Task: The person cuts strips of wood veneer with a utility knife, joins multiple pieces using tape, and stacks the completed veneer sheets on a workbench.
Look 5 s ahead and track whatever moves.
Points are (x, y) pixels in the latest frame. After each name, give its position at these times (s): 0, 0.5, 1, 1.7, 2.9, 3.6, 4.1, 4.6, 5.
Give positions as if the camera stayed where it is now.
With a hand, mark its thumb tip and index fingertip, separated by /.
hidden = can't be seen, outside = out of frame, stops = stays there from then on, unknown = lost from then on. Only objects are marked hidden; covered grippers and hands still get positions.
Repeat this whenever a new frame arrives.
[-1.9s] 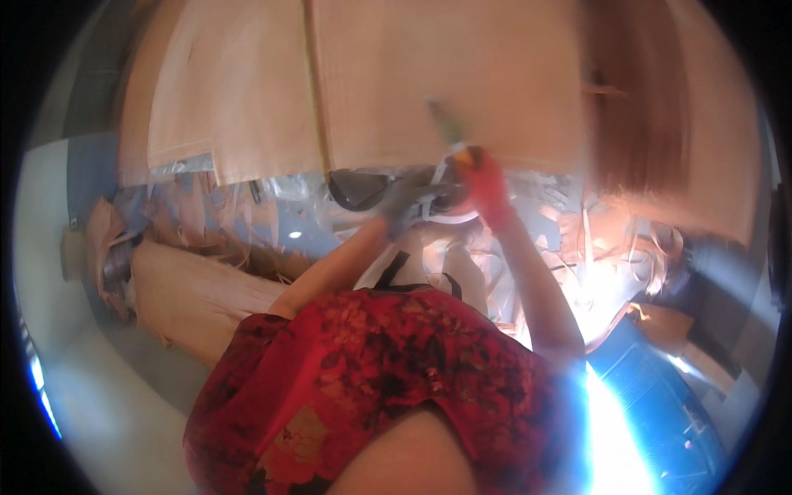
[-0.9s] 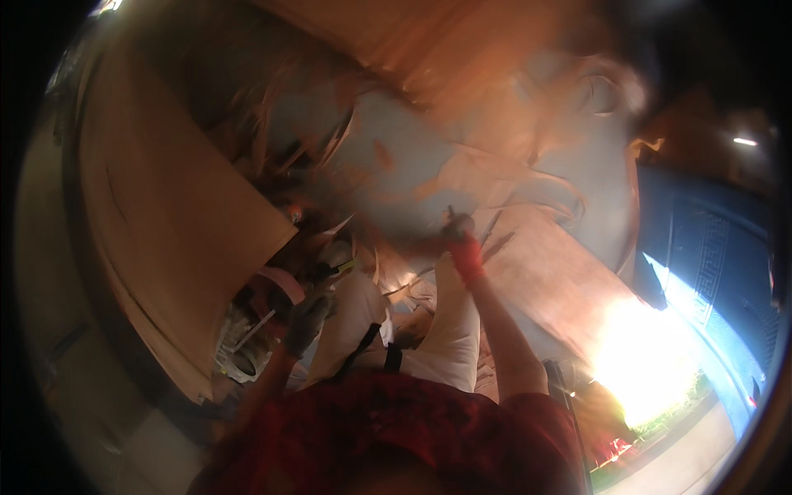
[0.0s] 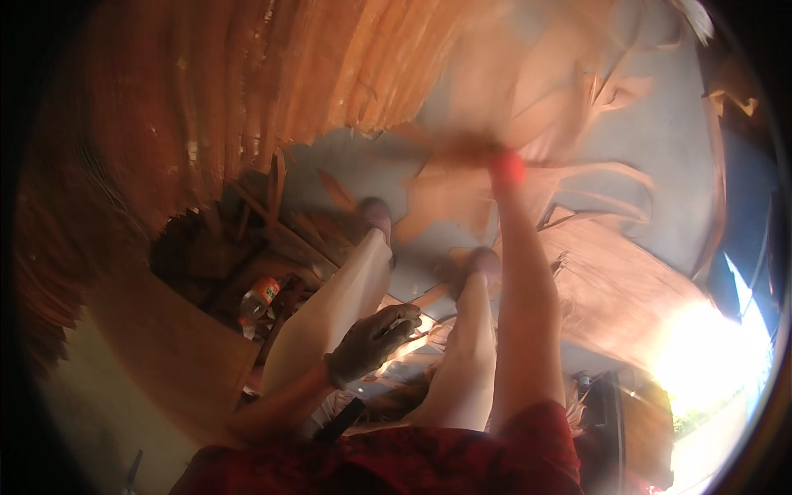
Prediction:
green and yellow utility knife: (579, 239) (614, 235) (559, 165) (487, 99) hidden (533, 121) hidden hidden hidden
wide ragged veneer scrap: (464, 179) (626, 165) (709, 272) (701, 188) stops
narrow veneer scrap: (476, 74) (476, 74) (476, 74) (543, 50) (682, 356) (675, 177) (675, 177) (675, 177) hidden
long veneer patch strip: (427, 208) (427, 208) (427, 208) (427, 208) (427, 208) (427, 208) (548, 117) hidden hidden
left hand: (411, 328)/(416, 316) (405, 323)/(415, 315) (411, 316)/(420, 310) (395, 304)/(409, 293) unknown
right hand: (497, 151)/(496, 147) (597, 231)/(607, 217) (688, 289)/(693, 286) (491, 108)/(500, 88) (651, 405)/(663, 393) (535, 131)/(525, 117) (544, 140)/(541, 135) (543, 137)/(529, 126) unknown

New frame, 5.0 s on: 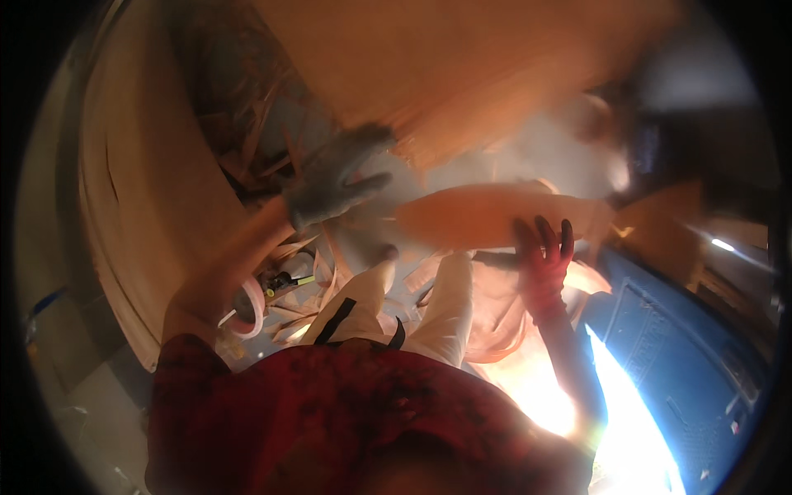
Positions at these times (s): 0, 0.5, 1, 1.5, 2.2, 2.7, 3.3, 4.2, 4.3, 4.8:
green and yellow utility knife: hidden hidden (165, 122) (125, 78) (92, 90) (100, 123) (106, 120) (108, 126) (113, 127) (116, 128)
long veneer patch strip: (489, 217) (376, 149) (174, 188) (156, 213) (128, 141) (127, 194) (142, 180) (142, 182) (144, 183) (151, 198)
left hand: (393, 178)/(400, 136) (258, 185)/(274, 163) (100, 242)/(107, 224) (114, 230)/(114, 219) (92, 167)/(94, 165) (97, 197)/(94, 196) (130, 196)/(126, 198) (127, 201)/(127, 200) (128, 201)/(128, 200) (123, 192)/(121, 195)
right hand: (524, 251)/(520, 227) (472, 230)/(444, 213) (165, 125)/(161, 117) (123, 84)/(127, 88) (93, 86)/(90, 91) (103, 120)/(96, 131) (110, 122)/(110, 126) (108, 125)/(102, 135) (114, 125)/(109, 137) (116, 124)/(115, 130)

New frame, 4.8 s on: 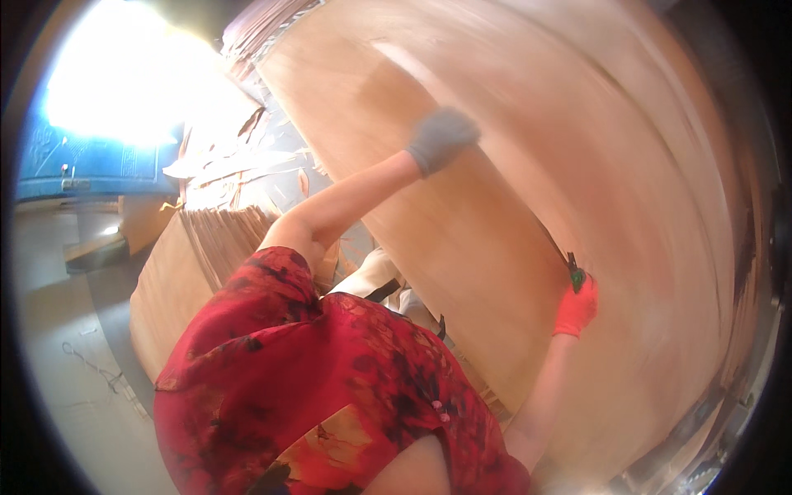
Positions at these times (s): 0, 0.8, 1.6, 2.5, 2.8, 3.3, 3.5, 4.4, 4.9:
green and yellow utility knife: (577, 277) (601, 271) (566, 278) (475, 161) (446, 127) (432, 115) (433, 124) (479, 176) (493, 198)
long veneer patch strip: (489, 142) (506, 169) (480, 157) (451, 134) (432, 117) (420, 120) (424, 131) (445, 136) (476, 161)
left hand: (470, 140)/(477, 135) (442, 123)/(449, 113) (429, 113)/(440, 99) (414, 109)/(423, 96) (412, 109)/(410, 82) (420, 106)/(418, 93) (418, 108)/(417, 93) (433, 109)/(430, 86) (455, 150)/(467, 132)
right hand: (577, 284)/(581, 274) (602, 283)/(608, 269) (563, 282)/(574, 267) (468, 174)/(476, 152) (433, 132)/(445, 119) (435, 125)/(439, 103) (443, 142)/(444, 114) (482, 190)/(479, 165) (497, 210)/(490, 186)

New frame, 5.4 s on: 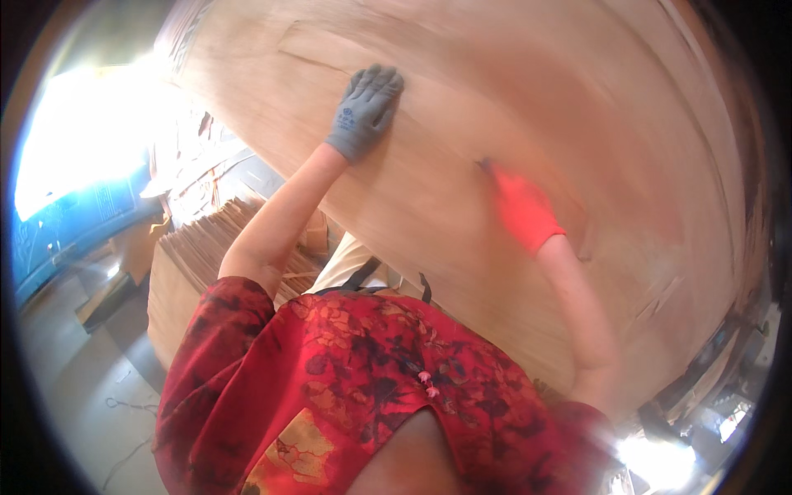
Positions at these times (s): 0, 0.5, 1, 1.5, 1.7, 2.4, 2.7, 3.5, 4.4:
green and yellow utility knife: (494, 173) (502, 180) (527, 202) (571, 230) (584, 243) (456, 23) (380, 37) (378, 48) (378, 50)
long veneer patch strip: (433, 118) (465, 128) (482, 147) (486, 153) (493, 153) (418, 87) (398, 81) (397, 76) (388, 85)
left hand: (390, 100)/(399, 78) (461, 140)/(472, 111) (473, 146)/(480, 117) (471, 144)/(478, 114) (473, 144)/(480, 114) (491, 156)/(495, 126) (492, 158)/(495, 131) (486, 166)/(490, 149) (356, 58)/(334, 29)
right hand: (502, 193)/(490, 167) (519, 202)/(501, 174) (546, 221)/(527, 197) (575, 247)/(568, 226) (596, 258)/(585, 238) (455, 39)/(448, 10) (384, 51)/(371, 32) (379, 57)/(367, 38) (395, 52)/(369, 45)

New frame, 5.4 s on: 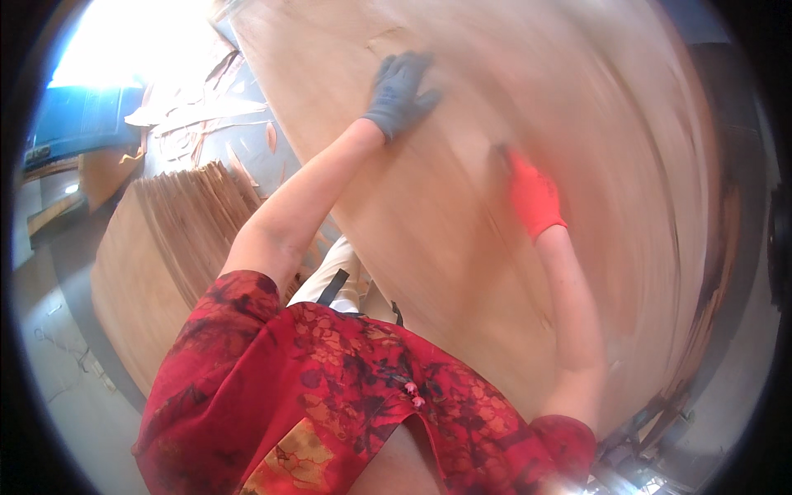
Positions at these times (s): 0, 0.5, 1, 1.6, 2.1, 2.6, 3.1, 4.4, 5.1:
green and yellow utility knife: (509, 157) (505, 159) (519, 182) (536, 212) (551, 261) (556, 305) (557, 323) (552, 335) (546, 248)
long veneer patch strip: (470, 139) (466, 135) (486, 164) (471, 151) (498, 203) (496, 200) (502, 202) (500, 202) (495, 199)
left hand: (438, 91)/(430, 54) (444, 90)/(439, 51) (486, 154)/(486, 116) (518, 192)/(535, 161) (516, 191)/(531, 166) (513, 186)/(529, 160) (513, 186)/(526, 161) (501, 170)/(514, 149) (516, 188)/(531, 166)
right hand: (516, 176)/(504, 150) (517, 179)/(503, 147) (526, 200)/(517, 172) (540, 226)/(529, 198) (552, 271)/(547, 246) (553, 317)/(555, 295) (548, 335)/(553, 310) (539, 336)/(547, 322) (520, 259)/(541, 238)

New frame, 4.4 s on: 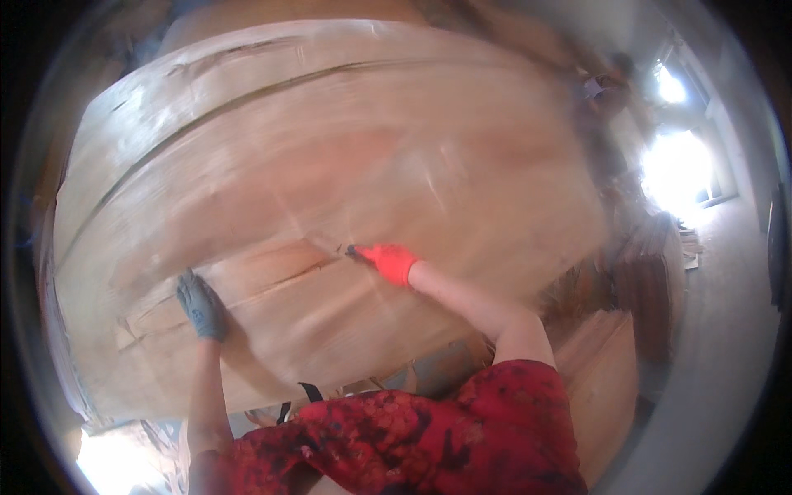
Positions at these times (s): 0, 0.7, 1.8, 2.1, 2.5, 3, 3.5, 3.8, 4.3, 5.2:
green and yellow utility knife: (356, 254) (237, 272) (248, 273) stops
long veneer patch strip: (245, 276) (230, 287) (238, 284) (240, 304) (220, 295) (212, 309) stops
thin veneer offcut: hidden hidden (332, 236) (408, 293) (527, 341) hidden hidden hidden hidden hidden
small veneer offcut: hidden hidden hidden hidden (118, 341) (118, 341) (113, 357) (141, 470) hidden hidden
left hand: (199, 285)/(186, 271) (206, 281)/(190, 266) (201, 284)/(181, 268) (202, 297)/(180, 280) (214, 324)/(195, 301) (192, 359)/(177, 344) (138, 366)/(123, 351) (159, 458)/(150, 447) (194, 331)/(183, 313) (208, 429)/(191, 416)
right hand: (364, 263)/(356, 250) (263, 286)/(243, 266) (304, 236)/(305, 228) (419, 256)/(417, 249) (503, 342)/(517, 337) (305, 308)/(292, 286) (267, 302)/(265, 270) (265, 309)/(260, 280) (244, 332)/(235, 329) (290, 326)/(275, 309)

